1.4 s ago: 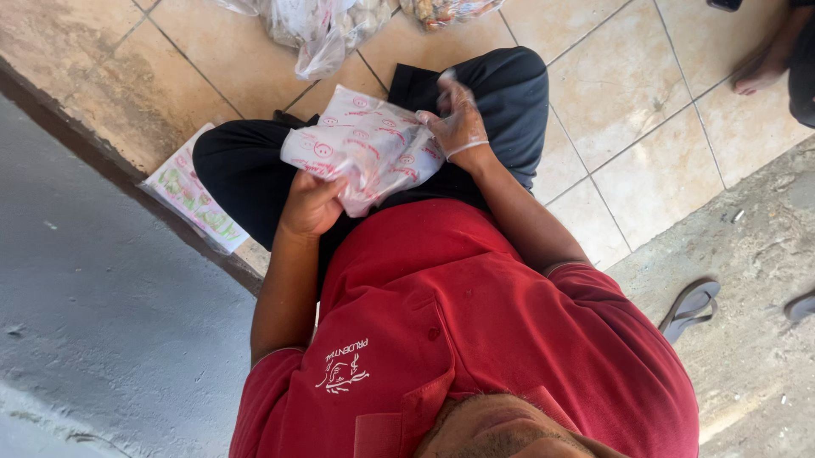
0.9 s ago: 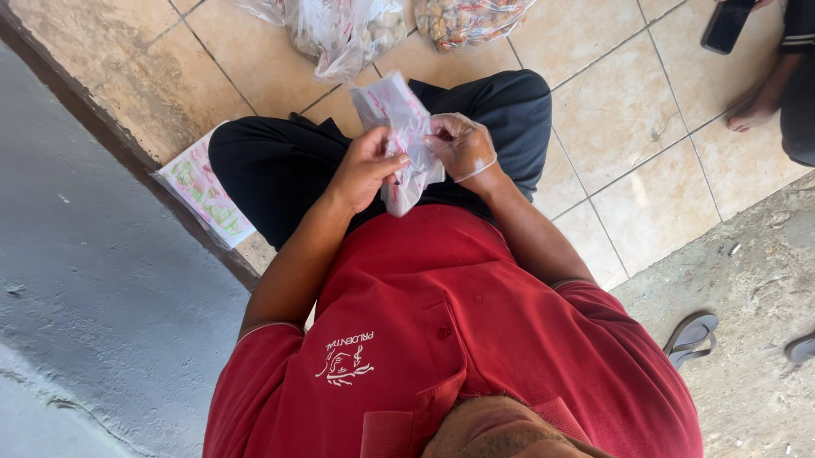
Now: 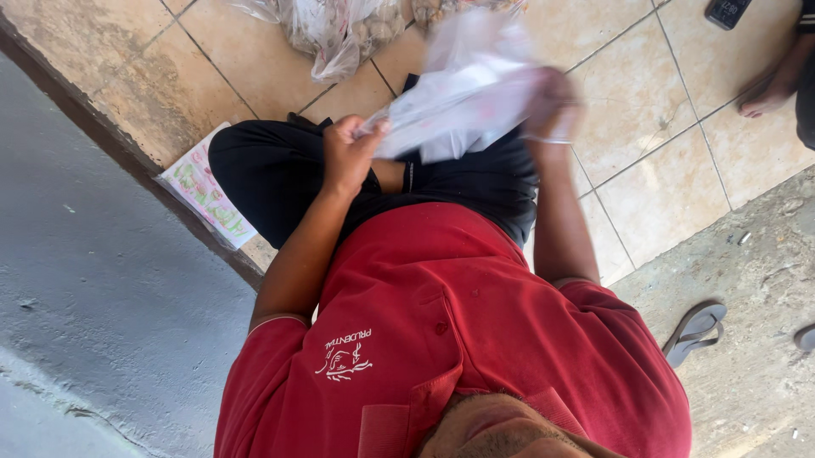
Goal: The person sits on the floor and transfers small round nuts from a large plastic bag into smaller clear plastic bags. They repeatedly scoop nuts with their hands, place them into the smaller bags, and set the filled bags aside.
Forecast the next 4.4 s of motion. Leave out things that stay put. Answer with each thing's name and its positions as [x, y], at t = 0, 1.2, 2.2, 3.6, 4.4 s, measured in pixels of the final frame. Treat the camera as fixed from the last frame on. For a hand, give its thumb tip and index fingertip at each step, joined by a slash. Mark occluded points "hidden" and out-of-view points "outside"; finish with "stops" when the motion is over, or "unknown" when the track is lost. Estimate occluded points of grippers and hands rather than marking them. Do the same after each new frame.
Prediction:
clear plastic bag with pink print: [461, 92] [396, 82] [373, 123] [309, 82] [271, 95]
large printed plastic bag of round nuts: [337, 31] [337, 31] [337, 31] [337, 31] [358, 15]
left hand: [383, 122]/[370, 140] [356, 126]/[356, 104] [330, 135]/[329, 129] [281, 79]/[268, 69] [280, 69]/[276, 58]
right hand: [569, 82]/[548, 72] [421, 123]/[423, 101] [444, 101]/[422, 83] [429, 53]/[437, 23] [459, 29]/[450, 26]

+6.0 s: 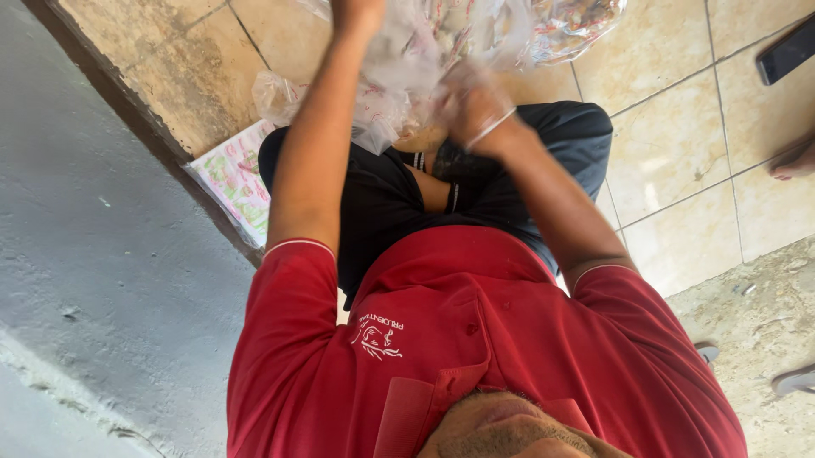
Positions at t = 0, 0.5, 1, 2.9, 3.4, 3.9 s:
clear plastic bag with pink print: [334, 112] [334, 112] [334, 112] hidden [364, 98] [386, 114]
small clear bag of large pale round nuts: [414, 51] [430, 101] [452, 169] [460, 130] [527, 179] [531, 185]

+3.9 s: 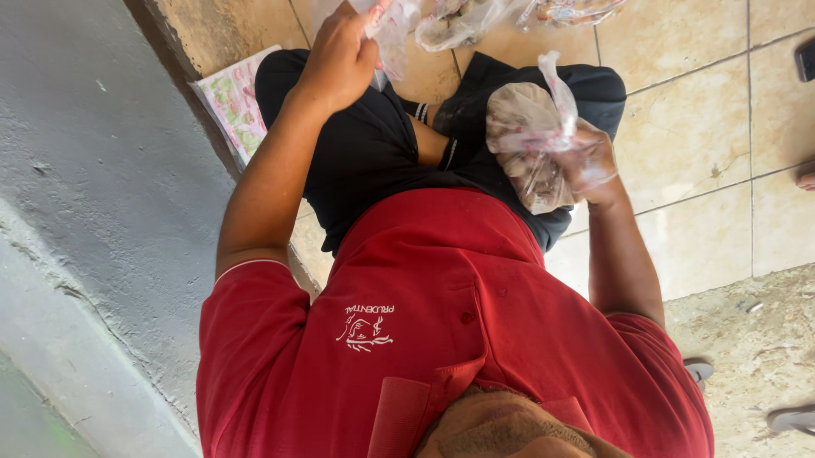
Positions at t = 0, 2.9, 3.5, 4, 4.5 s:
clear plastic bag with pink print: [388, 32] [435, 81] [426, 78] [445, 76] [510, 72]
small clear bag of large pale round nuts: [532, 142] [435, 81] [423, 85] [445, 70] [461, 68]
right hand: [548, 152]/[547, 140] [557, 126]/[553, 119] [441, 102]/[437, 96] [413, 58]/[408, 41] [487, 88]/[480, 74]

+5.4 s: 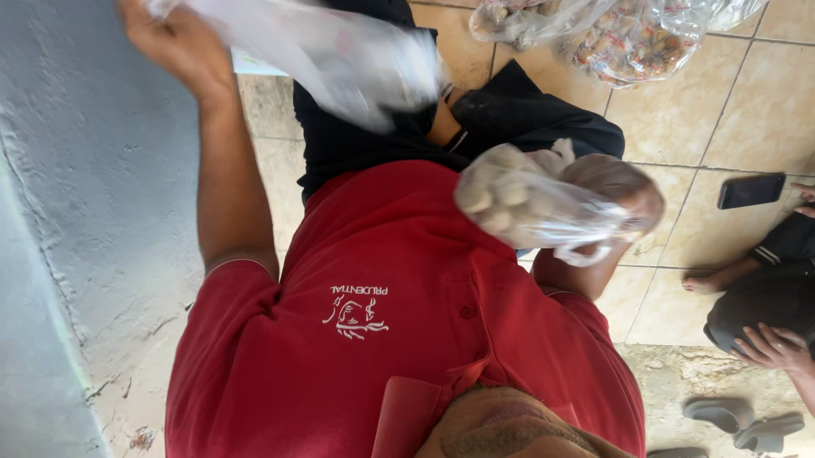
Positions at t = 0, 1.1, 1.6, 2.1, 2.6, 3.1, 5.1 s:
clear plastic bag with pink print: [325, 57] [259, 96] stops
small clear bag of large pale round nuts: [528, 201] [546, 98] [500, 61] outside outside outside hidden
left hand: [175, 25]/outside outside outside outside outside outside unknown
right hand: [631, 201]/[628, 182] [561, 141]/[559, 135] [521, 105]/[508, 96] outside outside outside [572, 101]/[584, 92]

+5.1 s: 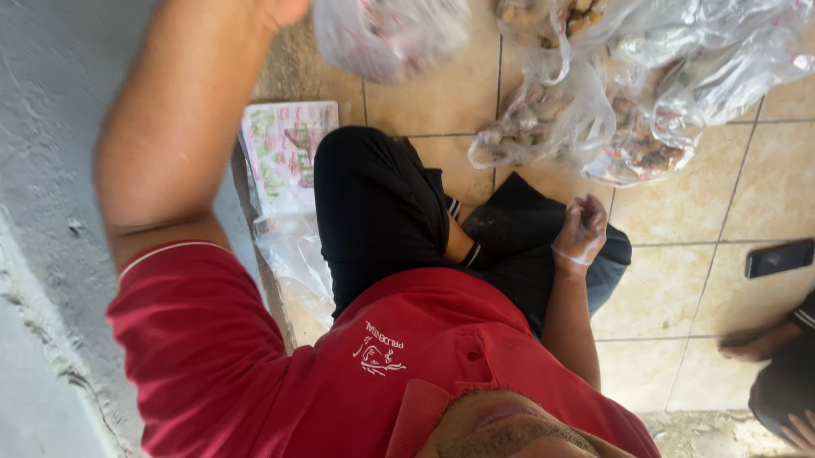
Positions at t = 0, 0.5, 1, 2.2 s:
right hand: [576, 205]/[588, 196] [560, 211]/[573, 202] [558, 206]/[573, 198] [574, 193]/[573, 184]

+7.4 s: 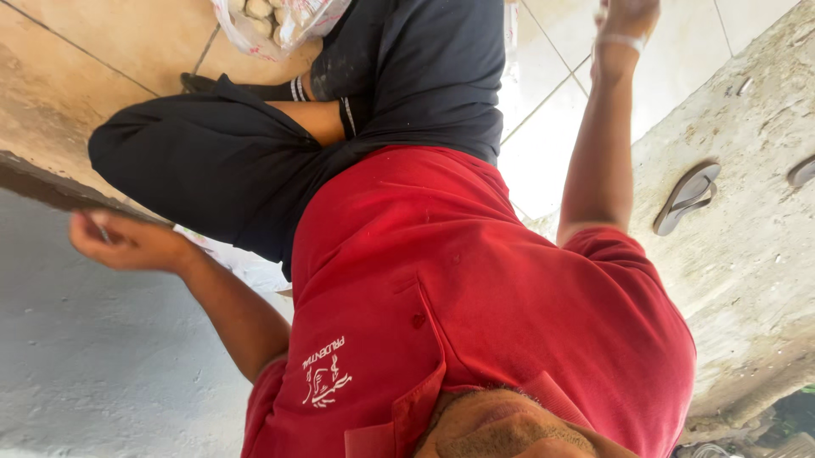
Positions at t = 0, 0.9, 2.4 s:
clear plastic bag with pink print: [236, 263] [173, 317] [213, 131]
left hand: [97, 214]/[85, 210] [207, 237]/[189, 234] [196, 234]/[158, 217]
right hand: outside [361, 67]/[325, 2] [288, 58]/[277, 56]

